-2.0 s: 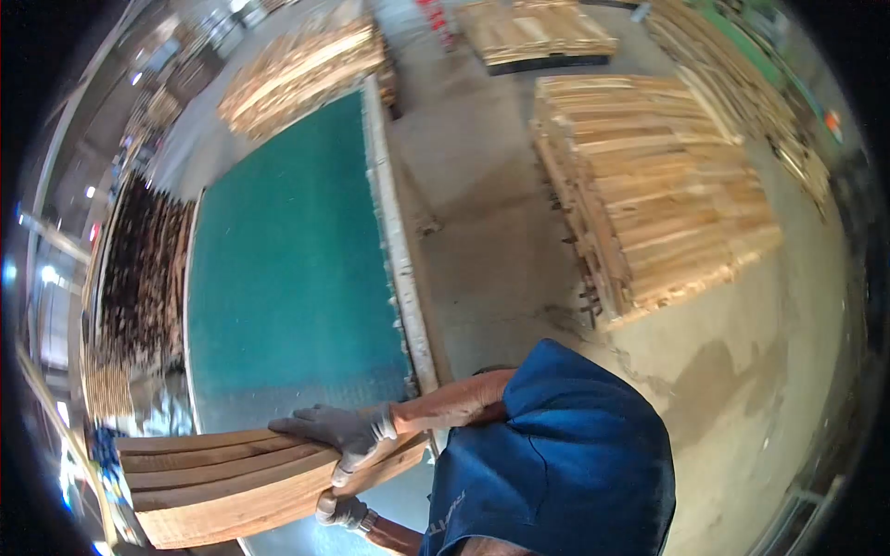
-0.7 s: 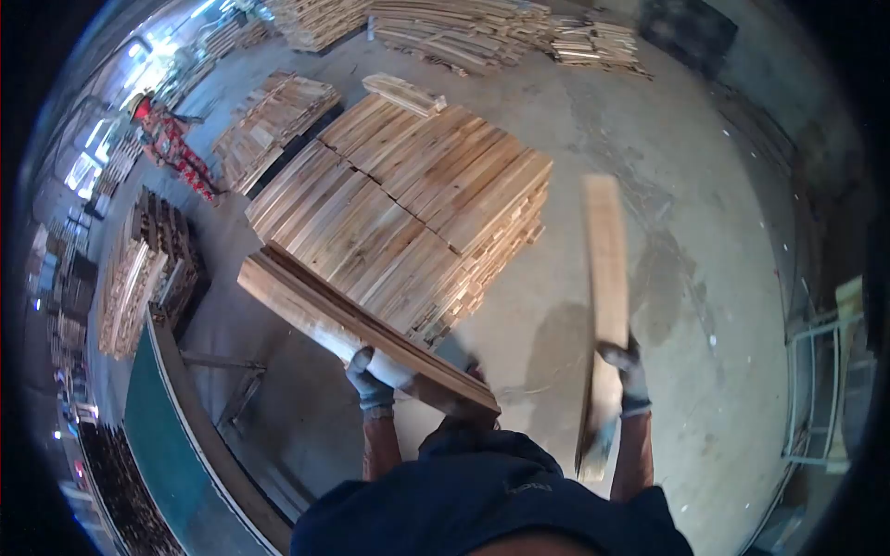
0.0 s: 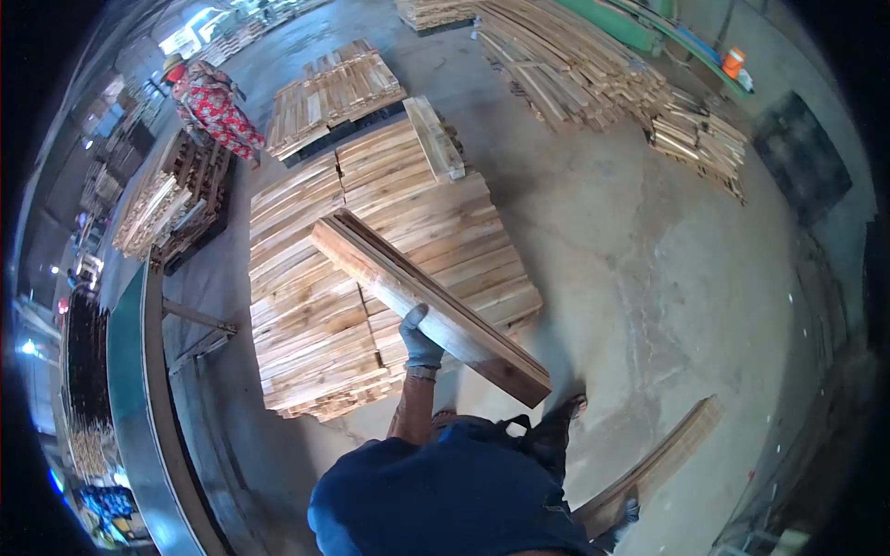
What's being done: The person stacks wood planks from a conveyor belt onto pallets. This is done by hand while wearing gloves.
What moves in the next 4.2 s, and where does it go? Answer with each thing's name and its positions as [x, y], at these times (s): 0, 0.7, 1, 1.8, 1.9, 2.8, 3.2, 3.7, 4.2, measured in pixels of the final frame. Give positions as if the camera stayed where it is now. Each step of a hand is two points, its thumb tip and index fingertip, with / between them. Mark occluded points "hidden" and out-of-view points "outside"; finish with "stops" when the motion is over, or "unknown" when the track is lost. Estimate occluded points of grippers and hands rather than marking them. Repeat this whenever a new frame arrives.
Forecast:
thick bundle of wood planks: [428, 306] [505, 211] [490, 156] [493, 152] [496, 149] [522, 89] [514, 102] [497, 112] [442, 128]
small bundle of wood planks: [651, 473] [719, 232] [663, 134] [442, 41] [420, 50] [404, 141] [410, 139] stops
left hand: [417, 312]/[425, 300] [525, 191]/[523, 184] [505, 124]/[503, 122] [498, 118]/[485, 136] [501, 115]/[491, 133] [510, 64]/[521, 83] [498, 75]/[508, 92] [477, 81]/[483, 99] [427, 93]/[424, 101]
right hand: [622, 493]/[632, 487] [691, 228]/[687, 225] [675, 142]/[668, 145] [465, 26]/[442, 37] [431, 31]/[409, 48] [402, 132]/[404, 153] [408, 129]/[409, 150] [405, 144]/[401, 158] [403, 99]/[395, 123]

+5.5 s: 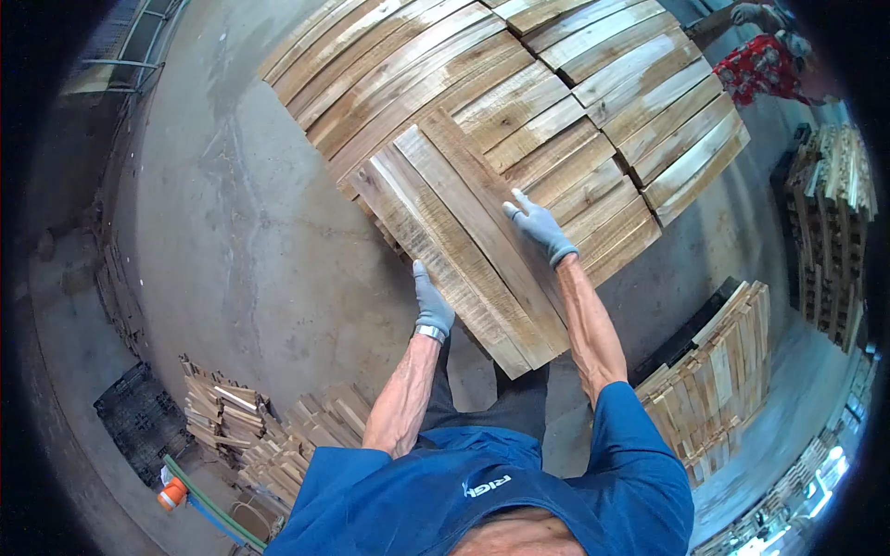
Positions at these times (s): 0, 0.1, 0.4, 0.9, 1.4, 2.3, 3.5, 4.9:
thick bundle of wood planks: [506, 211] [509, 212] [517, 209] [527, 220] [527, 220] [514, 215] [511, 205] [491, 215]
left hand: [415, 262]/[436, 249] [420, 261]/[442, 249] [424, 255]/[444, 257] [273, 396]/[282, 400] [224, 235]/[247, 228] [391, 260]/[414, 262] [394, 241]/[402, 236] [352, 124]/[356, 129]
right hand: [506, 206]/[517, 190] [506, 204]/[516, 192] [503, 205]/[528, 184] [572, 377]/[546, 390] [504, 435]/[488, 438] [512, 159]/[517, 175] [516, 188]/[513, 200] [648, 265]/[638, 280]

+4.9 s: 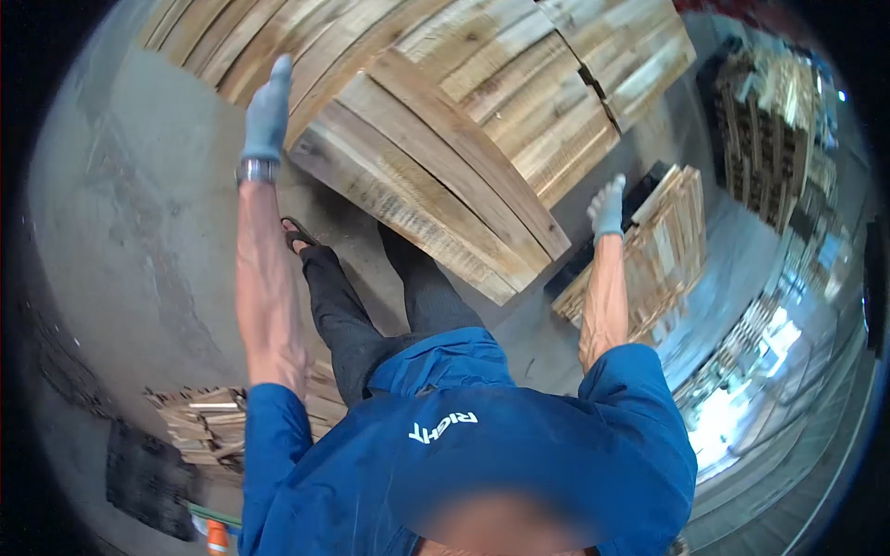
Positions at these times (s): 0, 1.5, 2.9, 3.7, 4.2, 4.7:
thick bundle of wood planks: [473, 146] [456, 149] [459, 158] stops
left hand: [283, 67]/[281, 71] [340, 220]/[383, 211] [113, 311]/[132, 312] unknown
right hand: [618, 177]/[603, 186] [486, 127]/[470, 123] [300, 335]/[304, 336] unknown

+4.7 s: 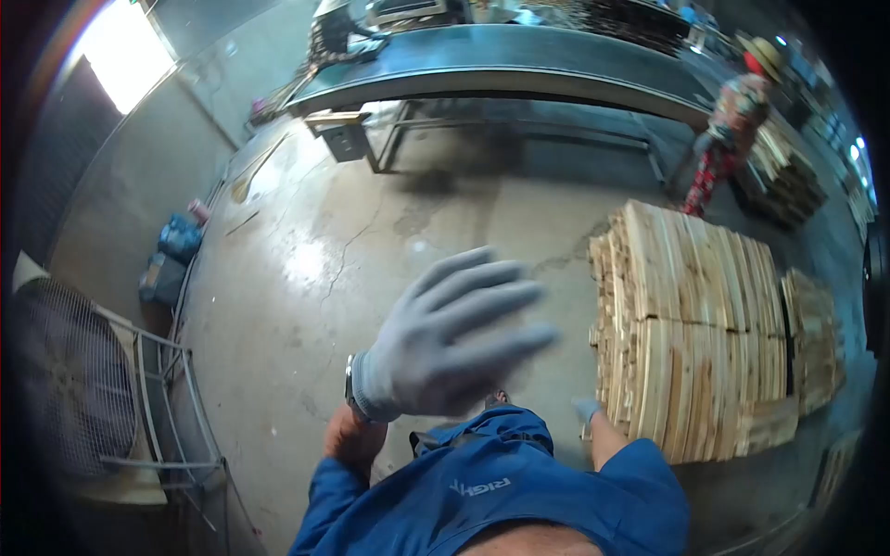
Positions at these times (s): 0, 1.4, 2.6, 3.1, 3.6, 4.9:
small bundle of wood planks: hidden [377, 27] [404, 28] [425, 17] [428, 16] [371, 235]
left hand: [512, 344]/[537, 329] [396, 112]/[399, 110] [405, 56]/[390, 52] [423, 52]/[431, 59] [435, 44]/[446, 51] [507, 257]/[512, 272]
right hand: [573, 410]/[575, 410] [504, 154]/[503, 156] [462, 50]/[466, 51] [431, 51]/[440, 43] [432, 52]/[451, 56] [351, 270]/[359, 280]

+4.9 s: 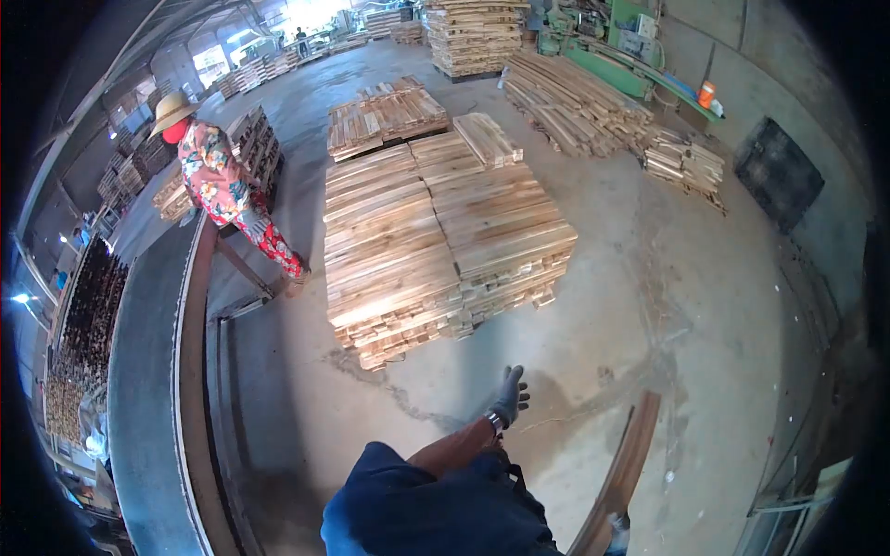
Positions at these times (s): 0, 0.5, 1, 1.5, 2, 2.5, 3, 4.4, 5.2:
small bundle of wood planks: [622, 480] [691, 340] [710, 213] [669, 151] [615, 112] [538, 78] [460, 86] [462, 127] [462, 132]
left hand: [520, 365]/[511, 369] [565, 337]/[552, 340] [588, 301]/[586, 302] [597, 177]/[591, 184] [560, 164]/[560, 170] [548, 163]/[551, 169] [529, 141]/[528, 148] [501, 132]/[503, 140] [505, 131]/[498, 140]
right hand: [616, 509]/[610, 500] [675, 392]/[668, 393] [712, 253]/[706, 253] [679, 186]/[676, 192] [627, 132]/[623, 139] [551, 81]/[544, 85] [464, 78]/[455, 90] [459, 129]/[458, 144] [459, 135]/[455, 147]

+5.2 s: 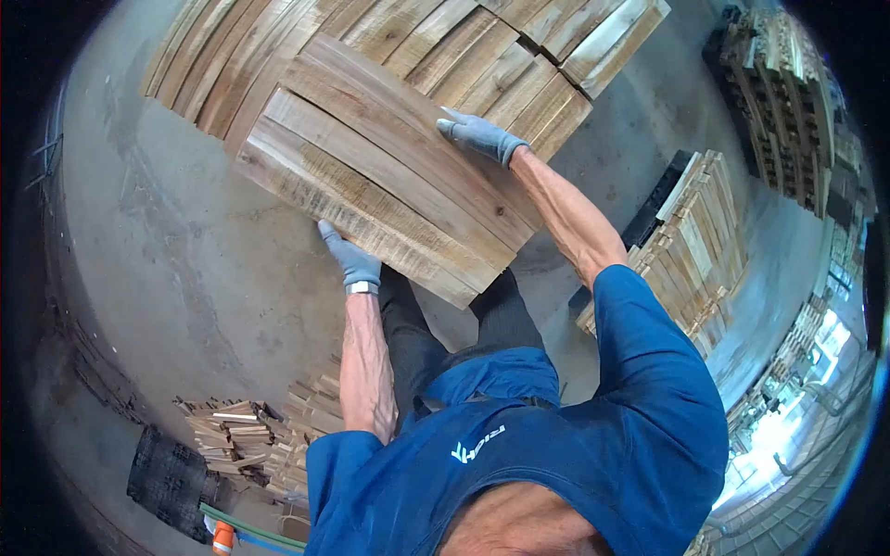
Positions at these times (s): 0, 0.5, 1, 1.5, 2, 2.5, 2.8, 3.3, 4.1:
small bundle of wood planks: [424, 122] [418, 125] [400, 135] [398, 114] [406, 111] [431, 112] stops
left hand: [320, 225]/[342, 200] [315, 225]/[341, 203] [250, 237]/[287, 215] [245, 182]/[271, 155] [243, 178]/[267, 151] unknown
right hand: [438, 123]/[441, 108] [426, 114]/[445, 88] [363, 47]/[389, 54] [372, 34]/[345, 51] [357, 70]/[346, 43] [202, 227]/[211, 207] [319, 342]/[335, 351] [161, 227]/[171, 239] [131, 63]/[140, 64]

